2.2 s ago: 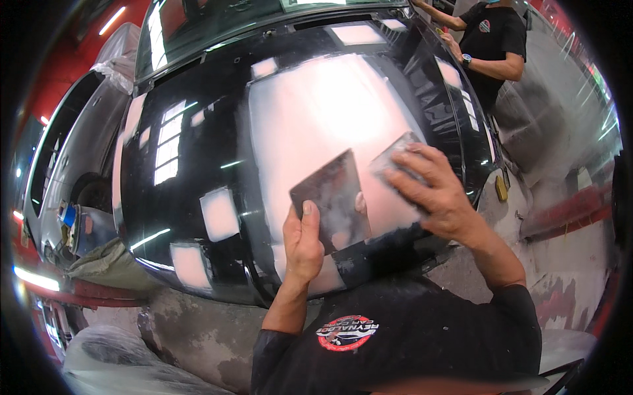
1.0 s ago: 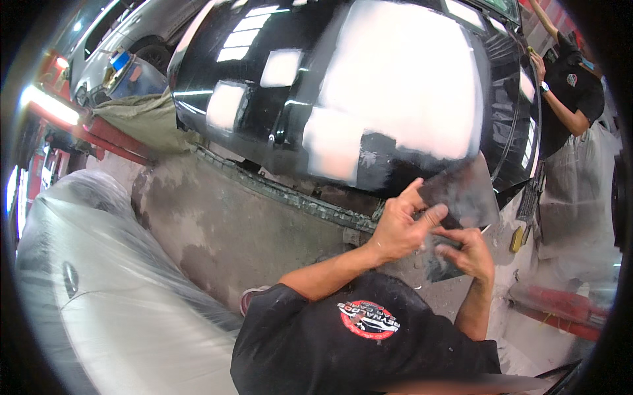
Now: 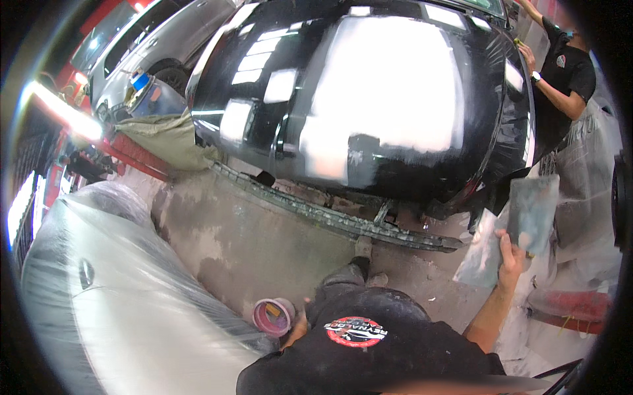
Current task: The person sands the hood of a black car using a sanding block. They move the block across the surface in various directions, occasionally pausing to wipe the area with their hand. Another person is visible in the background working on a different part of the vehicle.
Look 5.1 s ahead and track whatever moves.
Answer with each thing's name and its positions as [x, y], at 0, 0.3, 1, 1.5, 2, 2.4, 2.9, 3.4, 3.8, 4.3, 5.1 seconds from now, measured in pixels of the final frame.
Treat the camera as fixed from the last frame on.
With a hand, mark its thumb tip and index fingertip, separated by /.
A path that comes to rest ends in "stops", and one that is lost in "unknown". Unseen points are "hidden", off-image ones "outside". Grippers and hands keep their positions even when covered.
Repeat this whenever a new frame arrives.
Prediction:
large metal putty plate with a dab of pink filler: [532, 213] [521, 205] [533, 201] [500, 116] [488, 92] [478, 85] [492, 94] [494, 104] [461, 99] [422, 67] [425, 59]
smaller shiny metal putty spreader: [481, 253] [474, 252] [477, 249] [455, 175] [476, 155] [476, 148] [492, 155] [493, 162] [436, 154] [388, 128] [396, 124]
left hand: [296, 296]/[309, 303] [310, 122]/[300, 104] [361, 194]/[338, 169] [277, 147]/[258, 160] [347, 148]/[313, 165] [316, 118]/[282, 130] [353, 125]/[317, 138] [312, 123]/[288, 114] [304, 63]/[289, 52] [299, 145]/[283, 117] [308, 126]/[292, 100]
right hand: [505, 237]/[498, 236] [494, 237]/[488, 234] [501, 232]/[495, 230] [477, 154]/[470, 155] [483, 133]/[475, 132] [479, 127]/[472, 128] [494, 134]/[485, 134] [496, 142]/[488, 142] [453, 135]/[447, 134] [406, 107]/[401, 108] [414, 103]/[412, 101]

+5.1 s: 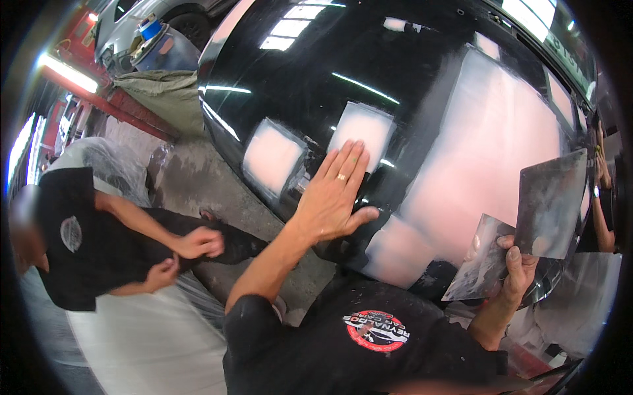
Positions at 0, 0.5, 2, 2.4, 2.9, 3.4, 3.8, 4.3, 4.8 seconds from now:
large metal putty plate with a dab of pink filler: [550, 204] [571, 216] [550, 236] [557, 234] [545, 263] [558, 291] [578, 294] [583, 273] [586, 266]
smaller shiny metal putty spreader: [482, 260] [501, 260] [497, 267] [498, 266] [497, 296] [524, 316] [556, 309] [563, 292] [563, 288]
left hand: [379, 211]/[362, 152] [408, 173]/[374, 121] [489, 49]/[473, 27] [502, 66]/[479, 37] [467, 108]/[463, 73] [564, 118]/[555, 88] [554, 85]/[535, 56] [555, 107]/[538, 74] [569, 159]/[554, 130]
right hand: [512, 252]/[510, 241] [529, 251]/[529, 237] [515, 264]/[514, 250] [518, 259]/[522, 241] [513, 287]/[512, 277] [537, 309]/[536, 302] [564, 306]/[561, 301] [569, 286]/[567, 281] [571, 282]/[568, 277]

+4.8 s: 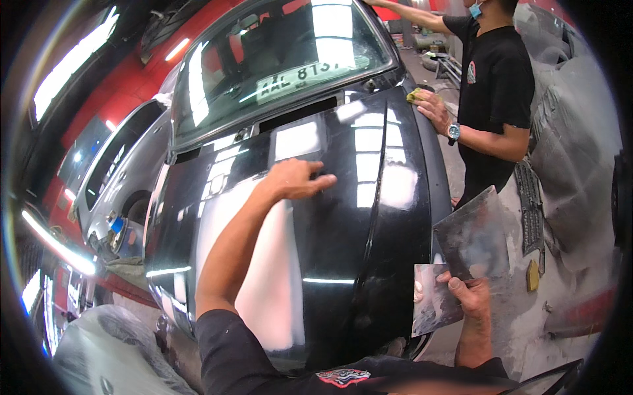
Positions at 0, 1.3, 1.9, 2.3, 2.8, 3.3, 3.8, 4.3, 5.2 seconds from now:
large metal putty plate with a dab of pink filler: [474, 236] [471, 260] [217, 296] [302, 349] [261, 382] [298, 345] [345, 315] hidden hidden
smaller shiny metal putty spreader: [437, 298] [432, 321] [381, 325] [331, 391] [367, 384] [368, 352] [361, 113] [356, 103] [354, 103]
left hand: [331, 178]/[316, 166] [368, 236]/[368, 194] [202, 318]/[188, 289] [280, 345]/[297, 333] [258, 386]/[262, 373] [303, 357]/[298, 337] [345, 315]/[335, 298] unknown
right hand: [449, 282]/[444, 278] [442, 305]/[439, 292] [383, 316]/[385, 277] outside [376, 393]/[344, 383] [381, 378]/[340, 372] [392, 118]/[362, 110] [365, 104]/[347, 105] [365, 103]/[347, 104]

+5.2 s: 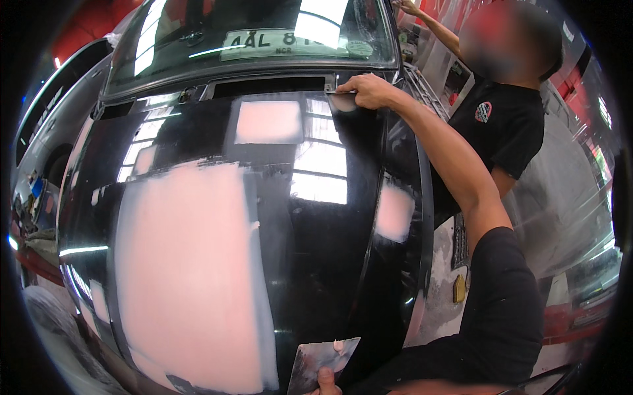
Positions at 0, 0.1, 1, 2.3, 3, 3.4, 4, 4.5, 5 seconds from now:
smaller shiny metal putty spreader: [345, 92] [344, 92] [346, 91] [345, 92] [358, 83] [348, 91] [370, 93] [342, 93] [345, 101]
right hand: [359, 96]/[335, 90] [362, 96]/[337, 91] [364, 97]/[336, 91] [359, 99]/[331, 89] [377, 92]/[348, 80] [366, 98]/[340, 91] [385, 102]/[359, 87] [363, 100]/[332, 89] [366, 108]/[332, 100]

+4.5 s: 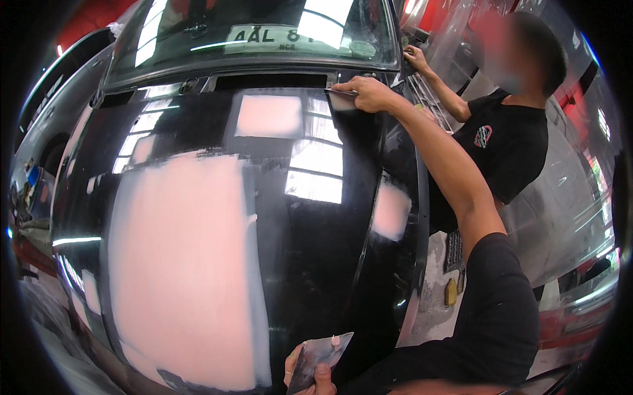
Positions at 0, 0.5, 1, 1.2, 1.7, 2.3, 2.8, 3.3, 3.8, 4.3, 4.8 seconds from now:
large metal putty plate with a dab of pink filler: [318, 362] [318, 362] [311, 355] [303, 345] [325, 383] outside outside outside outside outside [98, 380]
smaller shiny metal putty spreader: [343, 92] [346, 100] [439, 72] [475, 234] [395, 380] outside outside outside outside outside outside
left hand: [325, 359]/[302, 337] [329, 365]/[297, 341] [314, 358]/[292, 339] [305, 348]/[277, 326] [335, 393]/[311, 369] outside outside unknown
right hand: [364, 100]/[333, 87] [366, 107]/[333, 98] [445, 82]/[427, 44] [472, 247]/[464, 224] outside outside outside outside outside outside [112, 390]/[118, 391]

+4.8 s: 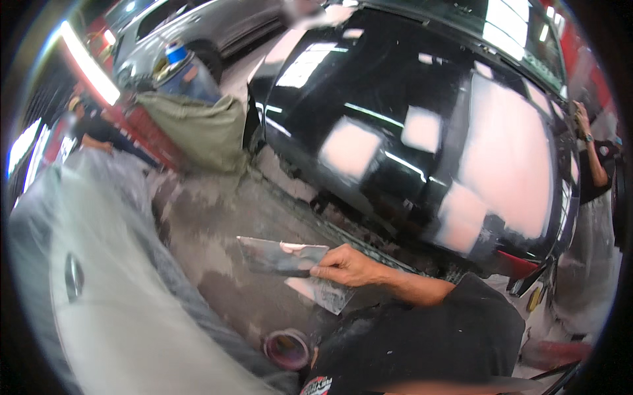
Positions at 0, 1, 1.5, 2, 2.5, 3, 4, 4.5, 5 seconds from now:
large metal putty plate with a dab of pink filler: [282, 257] [182, 128] [185, 97] [228, 56] [238, 87] [219, 106] [219, 79] [226, 65] [229, 58]
smaller shiny metal putty spreader: [322, 291] [196, 138] [215, 89] [217, 77] [217, 91] [214, 94] [229, 65] [238, 56] [240, 51]
left hand: [321, 352]/[324, 355] [176, 137]/[183, 133] [180, 91]/[187, 88] [221, 51]/[227, 49] [278, 51]/[302, 39] [249, 102]/[260, 116] [261, 85]/[269, 100] [279, 59]/[288, 68] [296, 30]/[309, 34]
right hand: [314, 273]/[318, 276] [193, 128]/[200, 134] [220, 88]/[224, 80] [221, 73]/[229, 68] [220, 85]/[234, 98] [209, 91]/[209, 116] [221, 64]/[212, 88] [229, 53]/[218, 72] [232, 46]/[220, 66]

